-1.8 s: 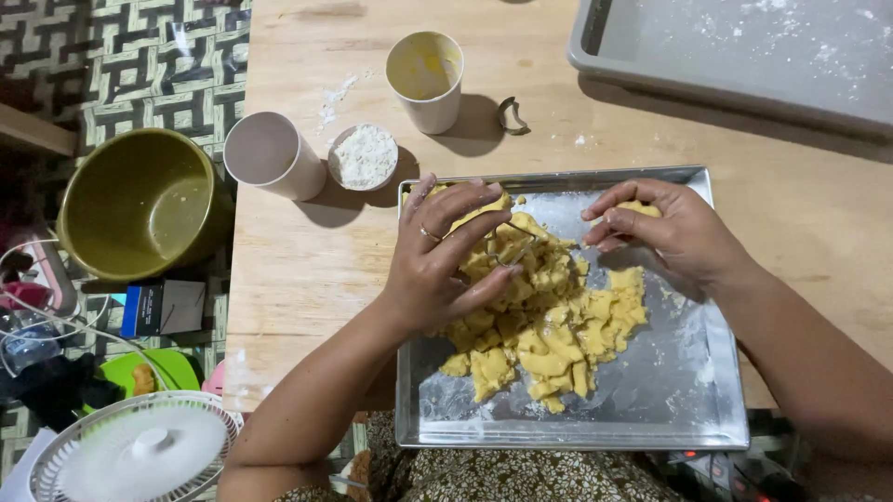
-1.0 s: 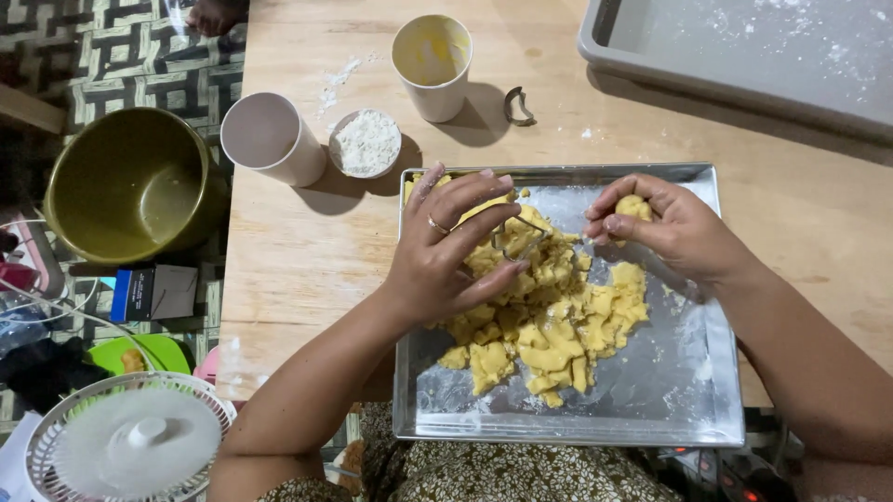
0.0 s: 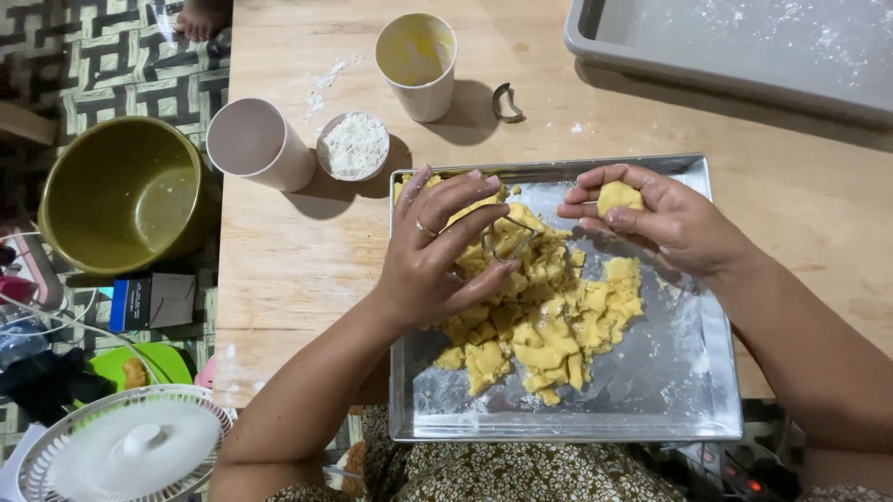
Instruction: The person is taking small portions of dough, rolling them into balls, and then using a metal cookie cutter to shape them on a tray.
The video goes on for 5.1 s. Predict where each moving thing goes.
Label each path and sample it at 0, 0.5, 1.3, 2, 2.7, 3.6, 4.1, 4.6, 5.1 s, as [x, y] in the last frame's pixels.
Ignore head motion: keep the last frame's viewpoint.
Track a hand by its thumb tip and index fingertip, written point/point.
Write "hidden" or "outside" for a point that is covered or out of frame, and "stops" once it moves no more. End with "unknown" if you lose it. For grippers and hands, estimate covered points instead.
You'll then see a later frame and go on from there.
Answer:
right hand: [604, 214]/[582, 191] [611, 211]/[581, 183] [612, 206]/[603, 201] [623, 184]/[604, 180] [607, 217]/[587, 184] [618, 197]/[587, 167] [617, 195]/[601, 194] [619, 211]/[596, 153] [608, 218]/[598, 190]

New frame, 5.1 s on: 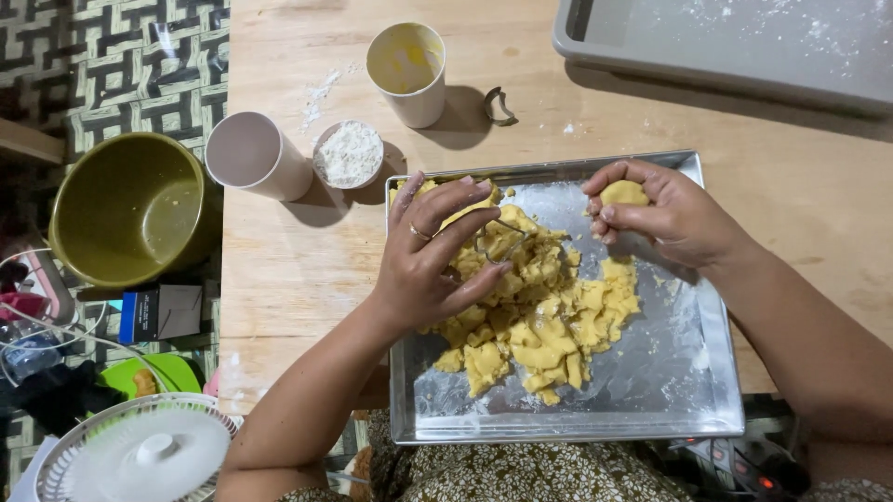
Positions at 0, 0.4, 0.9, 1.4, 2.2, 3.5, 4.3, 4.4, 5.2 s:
small yellow dough portion: [624, 198] [621, 205] [623, 197] [610, 195] [597, 208] [598, 223] stops
metal cookie cutter: [498, 240] [499, 239] [500, 240] [500, 240] [538, 250] [596, 230] stops
left hand: [510, 263]/[500, 217] [510, 262]/[501, 215] [510, 263]/[500, 217] [510, 262]/[501, 216] [534, 267]/[534, 217] [592, 261]/[606, 220] [589, 248]/[597, 215] [590, 248]/[594, 219] [593, 238]/[588, 228]
right hand: [601, 217]/[590, 189] [612, 195]/[589, 189] [603, 213]/[587, 187] [613, 194]/[579, 167] [625, 176]/[576, 177] [651, 177]/[572, 178] [656, 173]/[574, 174] [658, 173]/[575, 177] [654, 181]/[578, 172]

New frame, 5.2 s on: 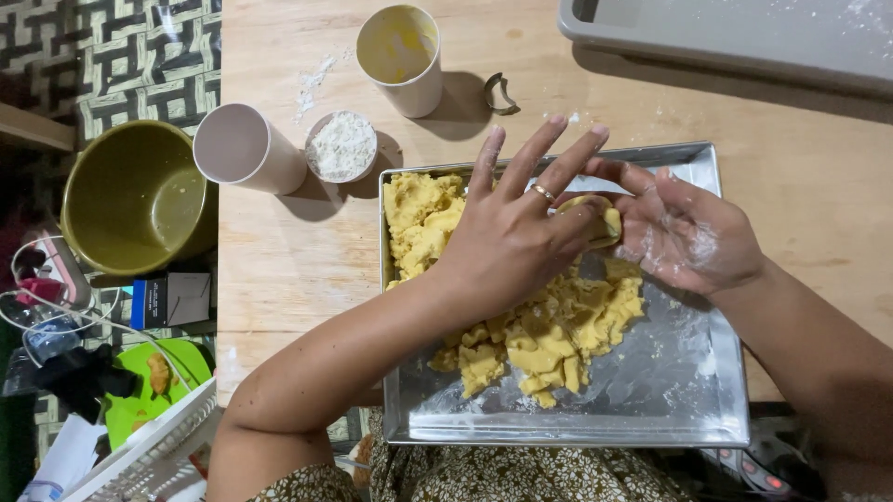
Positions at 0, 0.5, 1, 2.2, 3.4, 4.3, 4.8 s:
small yellow dough portion: [597, 223] [596, 220] [600, 219] [589, 237] [568, 254] [573, 253] [578, 273]
metal cookie cutter: [593, 226] [593, 224] [592, 225] [584, 244] [560, 260] [571, 261] [578, 273]
left hand: [594, 234]/[588, 224] [593, 233]/[592, 210] [585, 242]/[592, 211] [588, 263]/[586, 218] [576, 282]/[559, 216] [554, 276]/[564, 241] [572, 276]/[578, 253]
right hand: [659, 176]/[578, 165] [636, 197]/[582, 160] [610, 226]/[578, 159] [603, 252]/[563, 182] [579, 271]/[552, 208] [596, 250]/[569, 185] [613, 267]/[578, 237]

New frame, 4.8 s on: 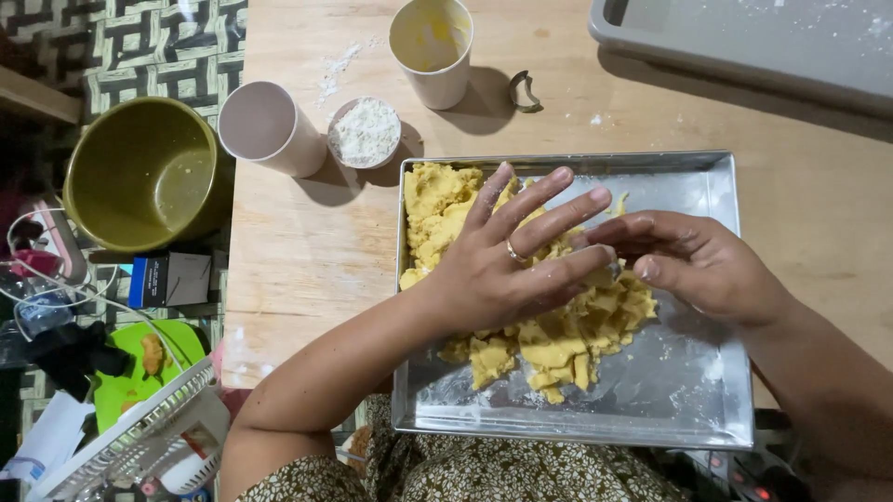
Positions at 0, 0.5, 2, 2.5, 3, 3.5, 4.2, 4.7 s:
small yellow dough portion: [603, 271] [600, 268] [602, 279] [599, 278] [596, 286] [597, 288] [598, 281] [595, 274]
metal cookie cutter: [603, 271] [595, 268] [591, 284] [585, 286] [583, 288] [585, 290] [587, 285] [583, 279]
left hand: [596, 274]/[606, 250] [588, 272]/[600, 252] [594, 316]/[606, 253] [591, 277]/[608, 253] [592, 290]/[611, 249] [588, 302]/[607, 256] [591, 283]/[605, 264] [591, 295]/[598, 244]
right hand: [635, 267]/[600, 237] [606, 284]/[596, 232] [598, 317]/[583, 239] [591, 299]/[577, 273] [605, 277]/[582, 271] [600, 283]/[575, 272] [589, 303]/[579, 280] [615, 303]/[578, 239]

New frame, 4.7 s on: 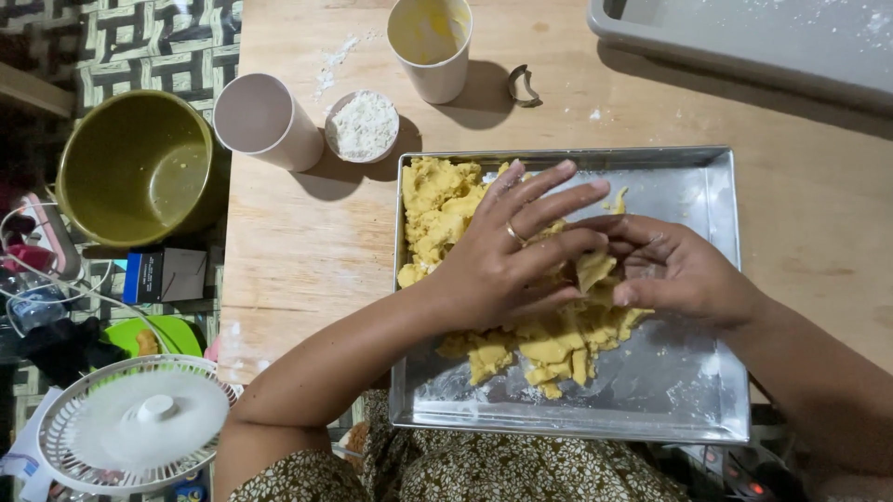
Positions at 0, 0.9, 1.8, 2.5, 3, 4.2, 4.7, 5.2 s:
left hand: [589, 290]/[598, 238] [596, 290]/[606, 254] [596, 292]/[610, 250] [590, 291]/[597, 246] [589, 288]/[607, 235] [576, 263]/[600, 238] [584, 268]/[605, 231] [578, 262]/[605, 237]
right hand: [613, 298]/[576, 234] [590, 299]/[571, 273] [594, 284]/[580, 278] [612, 275]/[572, 237] [597, 277]/[582, 258] [598, 261]/[580, 210] [603, 259]/[586, 204] [603, 262]/[592, 200]

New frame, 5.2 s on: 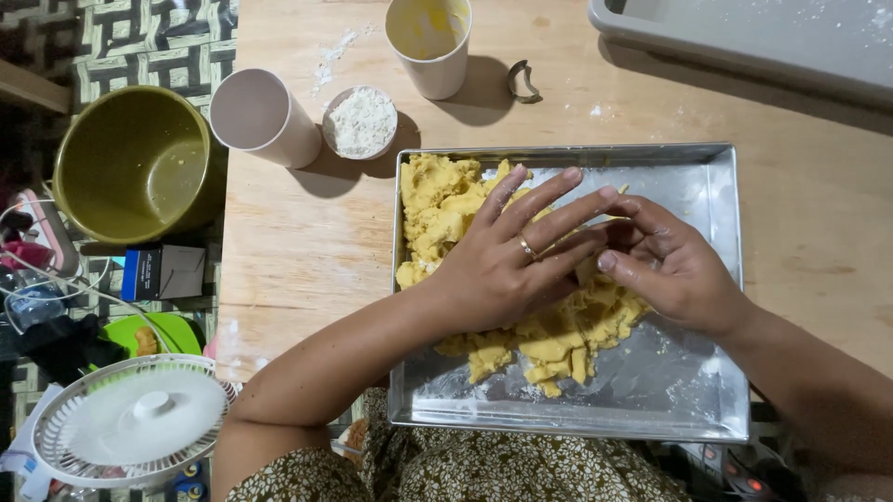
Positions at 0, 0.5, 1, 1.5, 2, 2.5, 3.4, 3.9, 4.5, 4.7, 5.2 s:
left hand: [578, 259]/[607, 234] [587, 263]/[611, 241] [590, 271]/[589, 264] [587, 272]/[586, 267] [588, 269]/[597, 258] [587, 264]/[615, 245] [584, 258]/[610, 238] [582, 258]/[602, 249] [590, 260]/[604, 246] [598, 265]/[607, 242] [595, 263]/[616, 239]
right hand: [604, 260]/[593, 197] [603, 256]/[586, 215] [606, 258]/[579, 208] [605, 258]/[580, 204] [603, 256]/[574, 207] [596, 254]/[577, 222] [593, 267]/[572, 223] [589, 270]/[565, 213] [588, 267]/[572, 227] [590, 261]/[560, 218] [593, 263]/[576, 214]

